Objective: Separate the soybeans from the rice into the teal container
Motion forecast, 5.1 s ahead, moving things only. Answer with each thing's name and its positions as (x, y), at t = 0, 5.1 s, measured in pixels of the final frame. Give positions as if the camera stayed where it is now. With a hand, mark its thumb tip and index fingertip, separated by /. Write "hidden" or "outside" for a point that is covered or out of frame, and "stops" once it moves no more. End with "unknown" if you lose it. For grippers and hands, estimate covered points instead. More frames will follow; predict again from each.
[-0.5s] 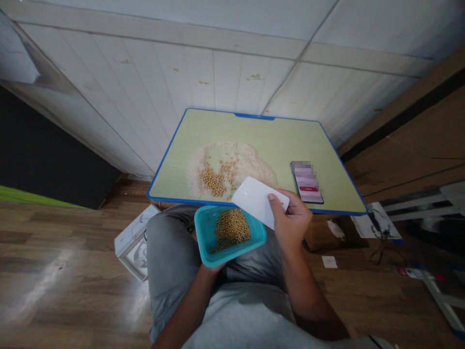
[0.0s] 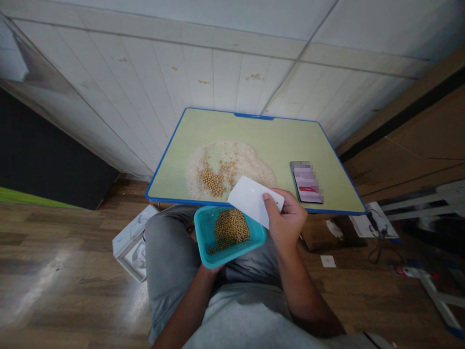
white plastic scraper card: (255, 201) (243, 194)
right hand: (265, 195)/(265, 194) (252, 190)/(252, 188)

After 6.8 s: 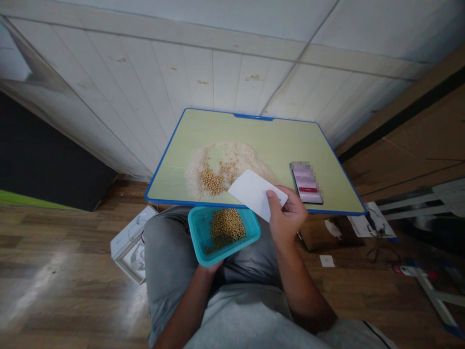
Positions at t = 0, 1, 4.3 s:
white plastic scraper card: (256, 195) (278, 190) (239, 197)
teal plastic container: (224, 233) (233, 228) (223, 232)
left hand: (203, 229)/(217, 221) (212, 226)/(225, 218) (208, 226)/(219, 218)
right hand: (269, 190)/(270, 189) (289, 191)/(288, 188) (246, 194)/(243, 195)

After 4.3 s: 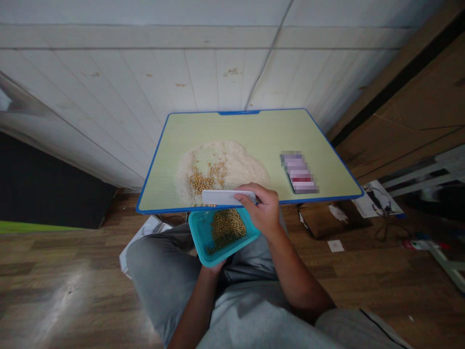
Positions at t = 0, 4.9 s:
white plastic scraper card: (228, 198) (269, 171)
right hand: (235, 194)/(232, 196) (281, 167)/(279, 159)

